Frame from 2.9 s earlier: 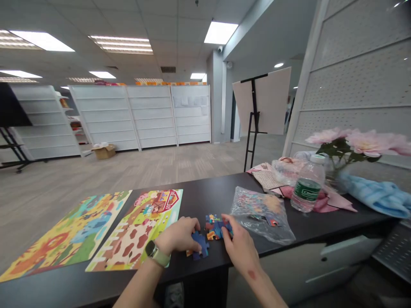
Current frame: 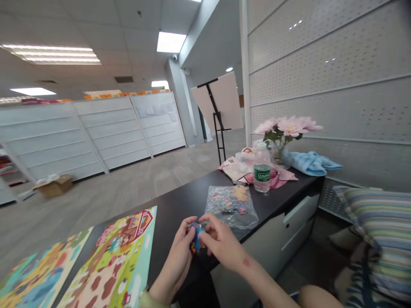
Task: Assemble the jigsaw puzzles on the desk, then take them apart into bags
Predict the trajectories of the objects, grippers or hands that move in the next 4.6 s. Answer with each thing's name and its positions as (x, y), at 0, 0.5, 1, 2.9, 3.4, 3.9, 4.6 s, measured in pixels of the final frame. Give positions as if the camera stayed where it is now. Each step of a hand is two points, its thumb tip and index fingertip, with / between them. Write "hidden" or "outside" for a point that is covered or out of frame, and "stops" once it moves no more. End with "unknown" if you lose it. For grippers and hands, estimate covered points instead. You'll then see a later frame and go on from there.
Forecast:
blue-backed puzzle pieces: (198, 237) (238, 226) hidden hidden hidden hidden hidden
clear bag filled with puzzle pieces: (230, 206) (232, 201) (236, 200) hidden (231, 176) stops
empty clear plastic bag: hidden hidden hidden hidden hidden (229, 141) (177, 197)
left hand: (197, 225)/(198, 220) (222, 211)/(222, 212) (219, 193)/(218, 197) (200, 226)/(196, 202) (195, 227)/(193, 202) (191, 221)/(189, 199) (173, 211)/(177, 211)
right hand: (202, 233)/(197, 226) (239, 218)/(227, 213) unknown

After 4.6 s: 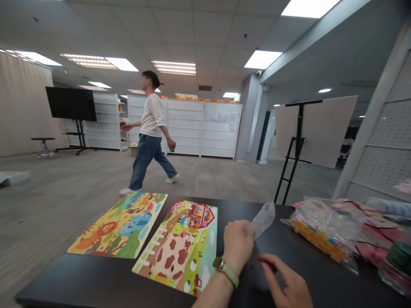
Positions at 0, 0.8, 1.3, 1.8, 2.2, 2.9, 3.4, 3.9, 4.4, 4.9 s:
empty clear plastic bag: (262, 220) (292, 256) (291, 250) (332, 267) stops
farm jigsaw puzzle: (182, 241) (182, 241) (182, 241) (203, 243) (240, 246) (240, 259) (241, 256) (239, 253) (235, 252) (240, 256)
left hand: (255, 233)/(257, 235) (282, 243)/(279, 245) (258, 264)/(246, 225) outside/(218, 269) outside/(263, 277) outside/(275, 296) (277, 281)/(276, 280) (270, 272)/(272, 278) (273, 295)/(276, 287) outside/(233, 280)
right hand: (266, 269)/(261, 266) (309, 264)/(322, 297) (320, 264)/(319, 267) (329, 296)/(325, 281) (318, 271)/(307, 255) outside (294, 286)/(281, 281) (294, 279)/(286, 277) (291, 299)/(284, 299) outside/(272, 304)

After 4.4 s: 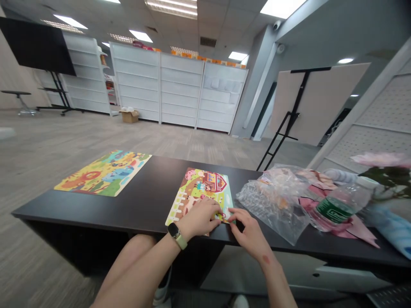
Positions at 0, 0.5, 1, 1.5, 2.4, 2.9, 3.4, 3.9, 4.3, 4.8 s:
farm jigsaw puzzle: (202, 197) (205, 199) (209, 197) (209, 197) (209, 198) (209, 199) (209, 199) (211, 198) (208, 200) (214, 202)
left hand: (220, 221)/(225, 217) (187, 236)/(193, 212) (193, 225)/(199, 225) (198, 223)/(201, 226) (194, 223)/(200, 226) (198, 240)/(201, 227) (201, 236)/(209, 220) (205, 234)/(210, 223) (206, 231)/(208, 221) (205, 227)/(207, 221)
right hand: (233, 224)/(228, 224) (220, 229)/(216, 224) (210, 227)/(204, 225) (213, 223)/(208, 222) (221, 224)/(212, 222) (216, 235)/(207, 220) (209, 231)/(205, 215) (224, 226)/(221, 215) (232, 204)/(228, 199) (238, 204)/(240, 200)

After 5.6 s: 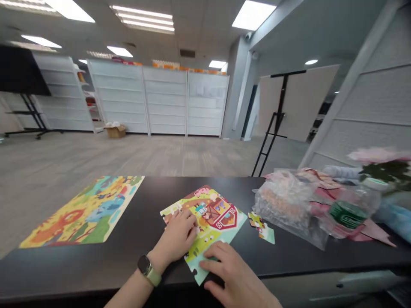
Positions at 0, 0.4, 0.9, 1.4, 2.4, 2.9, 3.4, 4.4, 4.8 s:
farm jigsaw puzzle: (205, 222) (207, 220) (205, 221) (207, 215) (208, 213) (211, 218) (210, 216) (217, 214) (218, 214)
left hand: (195, 226)/(197, 231) (211, 265)/(214, 235) (225, 272)/(223, 225) (207, 235)/(217, 231) (203, 253)/(201, 239) (202, 261)/(206, 238) (190, 238)/(195, 227) (201, 234)/(200, 233) (198, 230)/(201, 233)
right hand: (208, 285)/(199, 273) (213, 241)/(209, 242) (239, 240)/(224, 228) (234, 239)/(221, 228) (219, 247)/(210, 240) (211, 280)/(208, 252) (222, 253)/(212, 249) (226, 235)/(223, 234) (225, 240)/(222, 237)

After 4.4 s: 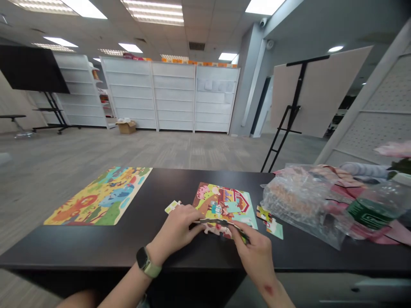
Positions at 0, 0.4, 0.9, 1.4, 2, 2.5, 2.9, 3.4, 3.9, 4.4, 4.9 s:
bunch of teal-backed farm puzzle pieces: (220, 224) (221, 224) (214, 227) (223, 223) (233, 227) (231, 228) (232, 228) (225, 228) (236, 220) (230, 225) (227, 223)
left hand: (205, 224)/(205, 224) (203, 221)/(206, 223) (207, 223)/(210, 228) (205, 220)/(206, 220) (203, 257)/(206, 226) (174, 274)/(195, 253) (185, 242)/(200, 232) (215, 238)/(219, 237) (231, 219)/(227, 202) (224, 219)/(228, 213) (224, 222)/(220, 205)
right hand: (232, 228)/(228, 226) (230, 231)/(228, 229) (223, 240)/(216, 231) (234, 226)/(232, 224) (232, 228)/(232, 225) (231, 230)/(229, 227) (233, 227)/(230, 225) (234, 227)/(228, 225) (235, 224)/(237, 211) (237, 222)/(233, 219) (250, 220)/(247, 212)

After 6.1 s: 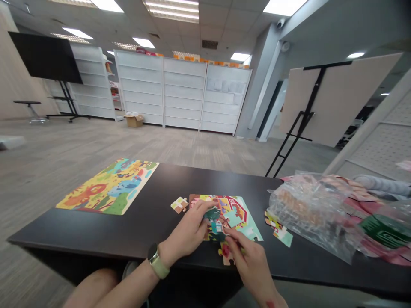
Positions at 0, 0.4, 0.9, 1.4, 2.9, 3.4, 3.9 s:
farm jigsaw puzzle: (226, 218) (220, 220) (226, 228) (220, 221) (227, 219) (229, 223) (228, 223)
bunch of teal-backed farm puzzle pieces: (214, 218) (227, 224) (216, 216) (230, 227) (233, 233) (226, 228) (225, 225)
left hand: (205, 220)/(219, 205) (228, 228)/(232, 211) (214, 214)/(216, 202) (223, 219)/(231, 212) (230, 227)/(236, 219) (227, 227)/(233, 218) (226, 227)/(232, 220)
right hand: (229, 240)/(222, 234) (238, 229)/(238, 236) (230, 273)/(221, 260) (237, 231)/(234, 232) (241, 238)/(239, 224) (239, 251)/(235, 254) (234, 251)/(227, 253)

